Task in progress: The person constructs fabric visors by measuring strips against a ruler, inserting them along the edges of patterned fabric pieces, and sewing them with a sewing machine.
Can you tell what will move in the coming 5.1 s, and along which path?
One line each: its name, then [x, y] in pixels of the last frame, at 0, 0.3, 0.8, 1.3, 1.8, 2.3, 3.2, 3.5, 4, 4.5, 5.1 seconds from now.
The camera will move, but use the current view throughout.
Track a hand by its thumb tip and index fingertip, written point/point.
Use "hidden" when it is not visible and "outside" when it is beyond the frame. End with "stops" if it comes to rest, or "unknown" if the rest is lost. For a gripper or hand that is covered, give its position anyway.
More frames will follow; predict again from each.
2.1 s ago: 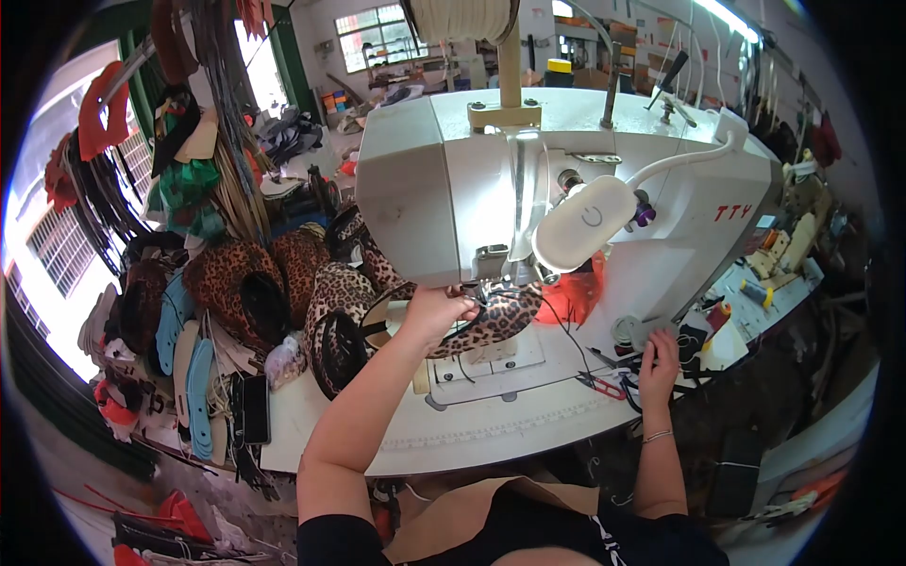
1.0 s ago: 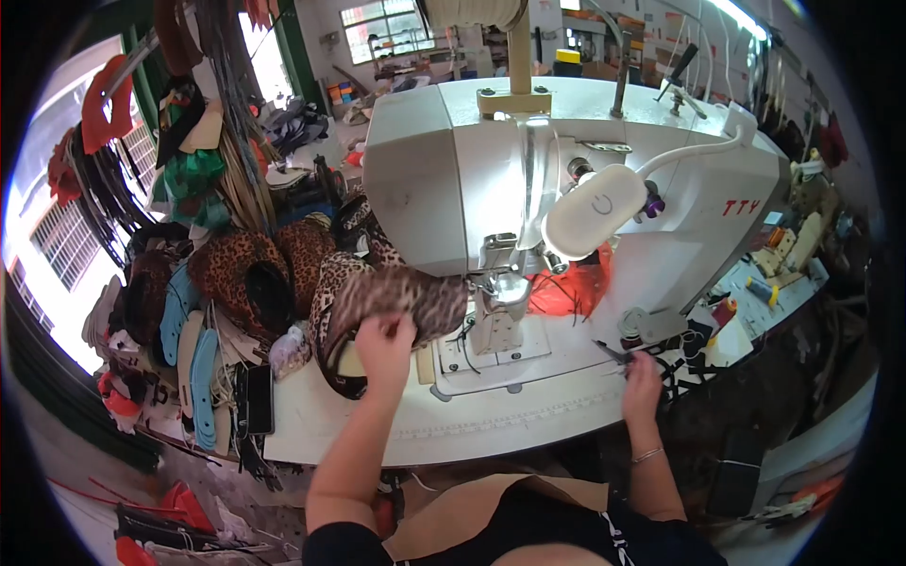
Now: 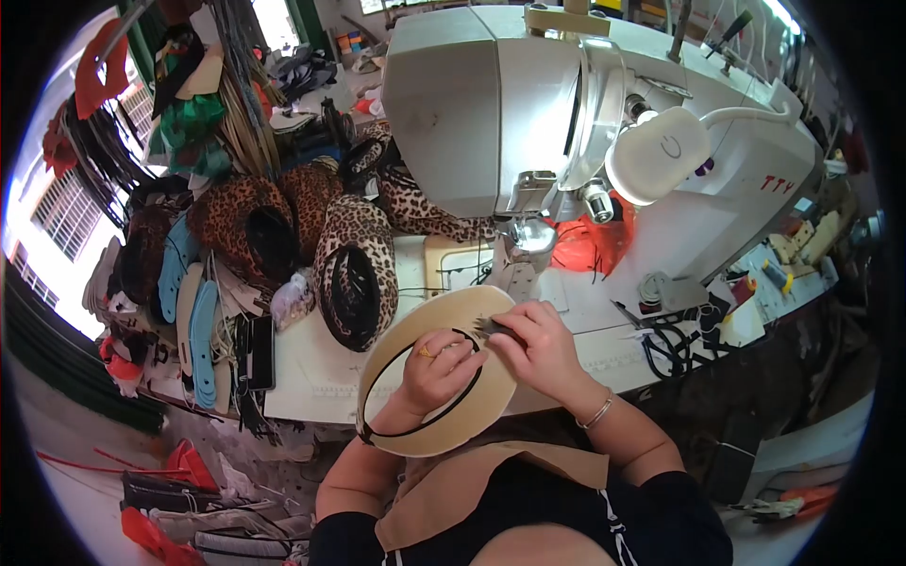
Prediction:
leopard-print fabric visor with tan lining: [436, 368] [441, 359] [372, 167] hidden hidden hidden [303, 170] [355, 337] [419, 355] [431, 346] [473, 345]
red thread snips: [491, 328] [509, 315] [590, 347] [602, 354] stops
thin black strip: hidden hidden hidden hidden [567, 328] [590, 335] [604, 374] [589, 348] [569, 375] [581, 370] [597, 359]
left hand: [471, 367]/[483, 352] [456, 335]/[463, 330] [429, 161]/[426, 159] [447, 170]/[446, 162] [443, 359]/[444, 350] [436, 313]/[437, 297] [279, 161]/[288, 158] [310, 295]/[335, 308] [381, 336]/[377, 372] [417, 362]/[411, 333] [478, 351]/[485, 344]
right hand: [497, 339]/[499, 326] [521, 325]/[524, 313] [591, 350]/[596, 337] [597, 282]/[594, 277] [522, 386]/[517, 381] [511, 390]/[513, 385] [521, 390]/[519, 384] [512, 365]/[508, 356] [480, 365]/[477, 338] [499, 353]/[489, 336] [526, 342]/[517, 313]

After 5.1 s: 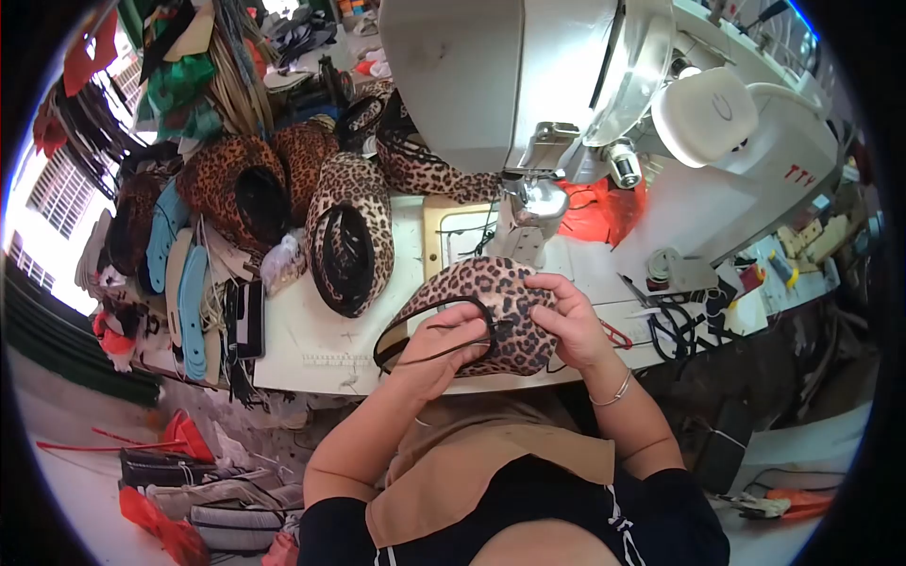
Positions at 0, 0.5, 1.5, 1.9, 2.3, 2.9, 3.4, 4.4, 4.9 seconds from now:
leopard-print fabric visor with tan lining: [348, 229] [348, 229] [348, 229] [348, 229] [348, 229] [348, 229] [348, 229] [348, 229] [465, 366]
thin black strip: [606, 337] [615, 352] [692, 339] [518, 358] [498, 353] [517, 349] [522, 348] [591, 300] [696, 337]
left hand: [479, 322]/[487, 313] [486, 334]/[484, 321] [458, 122]/[451, 122] [436, 258]/[434, 248] [494, 390]/[485, 357] [499, 397]/[493, 351] [499, 396]/[492, 351] [354, 326]/[341, 321] [392, 395]/[379, 383]
right hand: [531, 314]/[522, 282] [525, 317]/[526, 293] [694, 340]/[686, 332] [526, 362]/[531, 358] [506, 356]/[512, 356] [535, 352]/[536, 347] [543, 351]/[543, 346] [611, 312]/[614, 306] [699, 366]/[702, 358]

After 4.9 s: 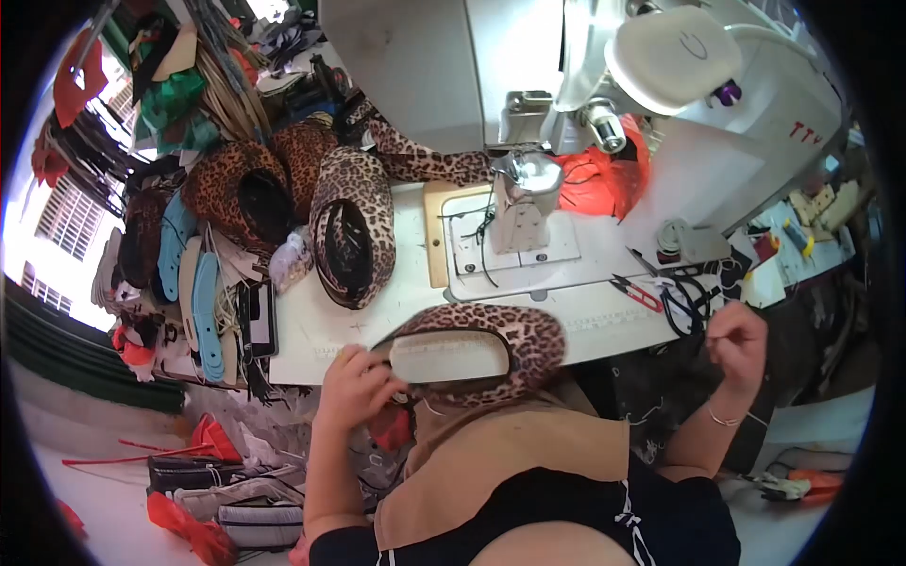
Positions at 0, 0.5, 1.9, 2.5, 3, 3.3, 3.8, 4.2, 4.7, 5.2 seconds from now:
leopard-print fabric visor with tan lining: [474, 351] [487, 336] [485, 213] [489, 209] [496, 214] [504, 213] [499, 209] stops
thin black strip: [708, 311] [568, 359] [590, 279] [596, 259] [599, 253] [595, 221] [588, 220] stops
left hand: [399, 384]/[385, 372] [513, 313]/[515, 329] [497, 195]/[494, 184] [497, 179]/[490, 151] stops
right hand: [713, 342]/[716, 334] [562, 356]/[564, 350] [545, 197]/[554, 190] [548, 177]/[559, 170] [546, 176]/[563, 174] [611, 197]/[620, 179] [694, 250]/[700, 246] stops

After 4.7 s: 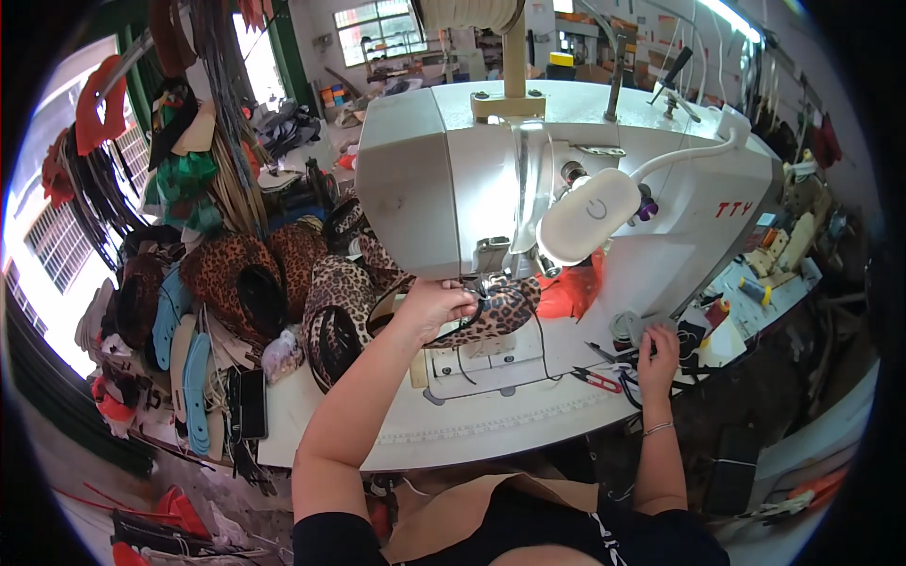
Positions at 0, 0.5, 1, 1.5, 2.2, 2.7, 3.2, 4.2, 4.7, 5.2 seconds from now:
leopard-print fabric visor with tan lining: [473, 314] [473, 313] [473, 312] [474, 311] [474, 312] [435, 359] [439, 378] [342, 364] hidden hidden
red thread snips: [597, 379] [597, 379] [597, 379] [597, 379] [593, 375] [488, 382] [494, 379] [555, 376] [572, 378] [572, 378]
thin black strip: [539, 323] [539, 326] [542, 326] [540, 326] [540, 331] hidden hidden [423, 334] hidden hidden
left hand: [471, 296]/[461, 277] [472, 295]/[464, 277] [473, 296]/[465, 278] [469, 292]/[465, 273] [467, 291]/[461, 275] [449, 380]/[436, 365] [457, 395]/[446, 376] [380, 326]/[370, 315] [428, 231]/[421, 225] [474, 368]/[471, 350]
right hand: [648, 337]/[650, 330] [648, 337]/[650, 330] [650, 333]/[653, 327] [649, 336]/[652, 330] [598, 379]/[598, 369] [492, 395]/[493, 367] [505, 383]/[502, 365] [549, 385]/[553, 376] [559, 279]/[555, 274] [549, 297]/[542, 292]

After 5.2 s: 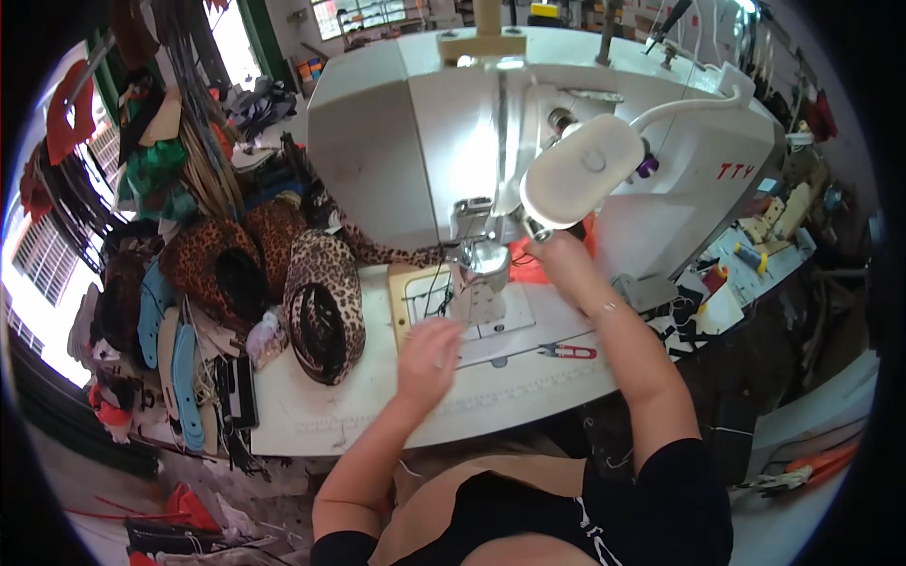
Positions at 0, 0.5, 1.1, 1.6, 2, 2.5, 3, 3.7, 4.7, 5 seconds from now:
leopard-print fabric visor with tan lining: [323, 304] [323, 304] [323, 304] [323, 304] [323, 304] [323, 304] [364, 362] [446, 402] [440, 398] [428, 362]
thin black strip: hidden [551, 414] [470, 399] [481, 395] [494, 392] [539, 381] [636, 351] [482, 398] [484, 392] [480, 371]
left hand: [461, 342]/[457, 323] [519, 427]/[520, 421] [477, 440]/[460, 409] [481, 440]/[466, 400] [480, 440]/[466, 399] [370, 394]/[343, 375] [347, 455]/[342, 450] [455, 366]/[462, 378] [474, 393]/[471, 391] [465, 371]/[461, 369]
right hand: [539, 262]/[531, 256] [572, 420]/[568, 397] [483, 401]/[482, 398] [497, 395]/[496, 390] [513, 392]/[512, 389] [554, 382]/[554, 379] [644, 350]/[645, 346] [504, 397]/[503, 390] [491, 394]/[493, 389] [489, 368]/[492, 362]

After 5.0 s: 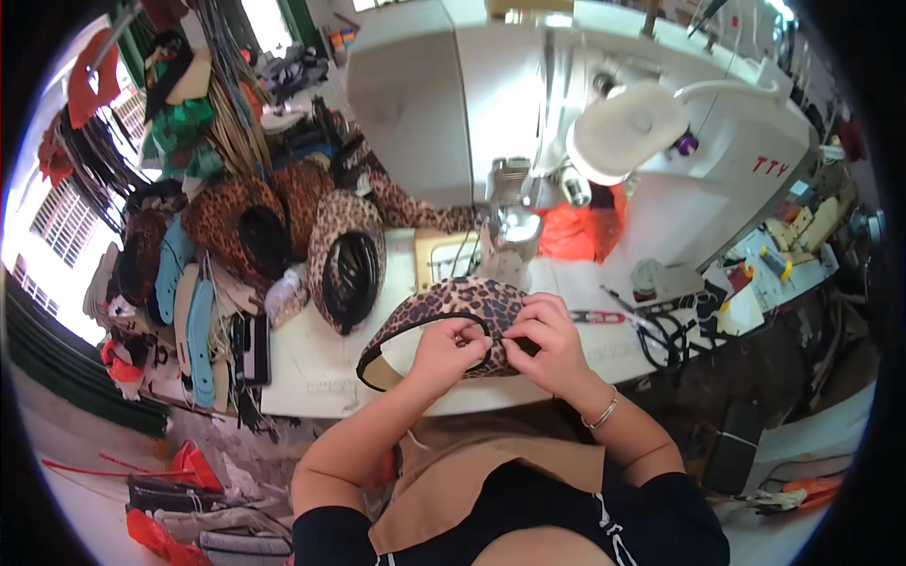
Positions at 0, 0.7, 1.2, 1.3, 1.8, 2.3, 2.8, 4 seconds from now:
leopard-print fabric visor with tan lining: [453, 323] [481, 263] [485, 257] [486, 256] [487, 254] [489, 251] stops
thin black strip: [503, 341] [577, 299] [581, 269] [582, 270] [580, 271] [579, 269] [582, 269] [582, 260]
left hand: [487, 340]/[483, 338] [487, 227]/[483, 222] [487, 225]/[469, 217] [487, 224]/[468, 216] [487, 228]/[477, 213] [485, 232]/[485, 214] [489, 230]/[484, 211] [480, 224]/[475, 208]
right hand: [512, 339]/[516, 332] [523, 224]/[531, 214] [668, 263]/[672, 261] [673, 278]/[675, 276] [674, 284]/[677, 281] [675, 286]/[676, 281] [676, 285]/[677, 280] [606, 327]/[600, 315]

